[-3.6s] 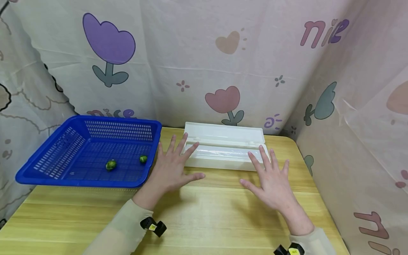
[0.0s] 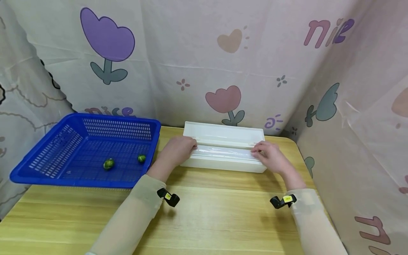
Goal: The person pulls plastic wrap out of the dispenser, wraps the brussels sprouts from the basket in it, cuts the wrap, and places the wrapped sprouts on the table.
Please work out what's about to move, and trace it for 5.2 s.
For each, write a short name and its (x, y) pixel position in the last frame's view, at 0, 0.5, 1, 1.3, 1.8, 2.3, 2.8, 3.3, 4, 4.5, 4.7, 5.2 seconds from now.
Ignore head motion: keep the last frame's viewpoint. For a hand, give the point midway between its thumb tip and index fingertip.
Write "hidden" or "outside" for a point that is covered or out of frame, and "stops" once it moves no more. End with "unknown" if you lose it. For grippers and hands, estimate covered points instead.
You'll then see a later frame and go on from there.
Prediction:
clear plastic wrap: (224, 152) (224, 152) (224, 151) (224, 150) (225, 150) (225, 149) (226, 148) (226, 145) (227, 140) (228, 136) (228, 135) (229, 132)
left hand: (191, 149) (189, 151) (187, 146) (189, 143) (188, 141) (188, 142) (188, 135) (188, 129) (189, 121) (188, 116) (188, 114) (187, 109)
right hand: (249, 155) (252, 155) (254, 151) (254, 149) (254, 150) (256, 147) (259, 142) (263, 139) (268, 133) (270, 128) (272, 127) (276, 122)

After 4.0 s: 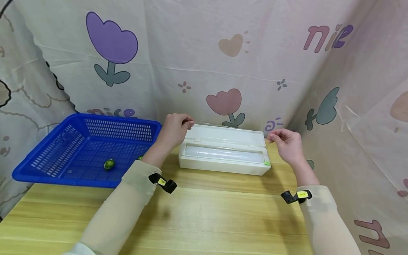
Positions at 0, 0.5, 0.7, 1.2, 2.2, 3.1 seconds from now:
clear plastic wrap: (227, 142) (228, 138) (228, 137) (229, 134) (230, 127) (233, 123)
left hand: (189, 122) (188, 117) (189, 116) (188, 111) (186, 100) (186, 91)
right hand: (268, 136) (270, 131) (272, 129) (275, 124) (285, 115) (295, 109)

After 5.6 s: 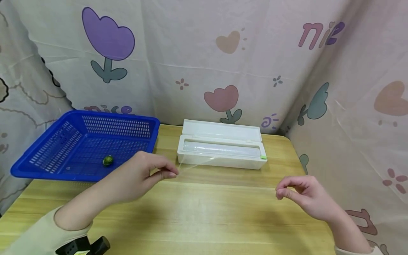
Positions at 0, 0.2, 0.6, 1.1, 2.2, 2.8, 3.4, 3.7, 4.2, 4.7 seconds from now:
clear plastic wrap: (224, 168) (224, 173) (222, 181) (222, 187) (221, 192) stops
left hand: (170, 178) (171, 188) (173, 204) (174, 215) (176, 223) (179, 220) (177, 223) stops
right hand: (277, 196) (273, 204) (266, 214) (262, 220) (256, 220) (253, 220) (252, 225) stops

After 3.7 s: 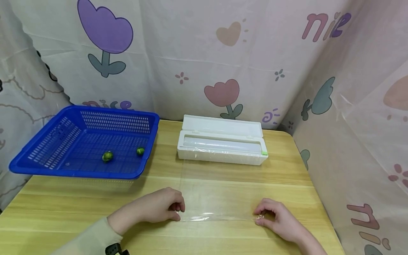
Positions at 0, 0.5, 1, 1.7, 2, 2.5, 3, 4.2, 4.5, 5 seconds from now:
left hand: (176, 220) (176, 221) (176, 222) (175, 220) (174, 221) (175, 221) (174, 218) (134, 134) (135, 134) (136, 144)

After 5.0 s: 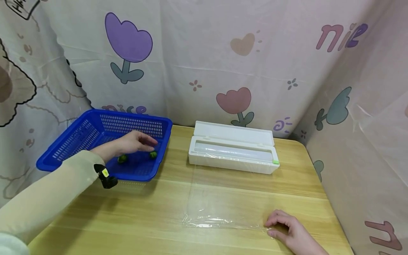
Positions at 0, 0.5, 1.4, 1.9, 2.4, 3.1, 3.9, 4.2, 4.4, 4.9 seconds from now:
small green brussels sprout: (153, 155) (153, 152) (153, 150) (152, 146) (150, 141) (168, 144) (201, 166) (211, 176) (218, 183) (231, 203)
left hand: (150, 147) (150, 153) (147, 151) (147, 147) (145, 140) (162, 145) (196, 168) (208, 179) (215, 187) (228, 208)

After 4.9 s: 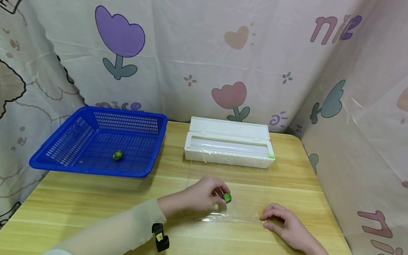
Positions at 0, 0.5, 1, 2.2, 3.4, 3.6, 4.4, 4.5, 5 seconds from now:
left hand: (224, 203) (223, 207) (224, 207) (184, 220) (186, 203) (187, 200) (188, 195) stops
right hand: (260, 225) (260, 225) (260, 226) (260, 228) (261, 215) (263, 212) (260, 204) (259, 204) (258, 208)

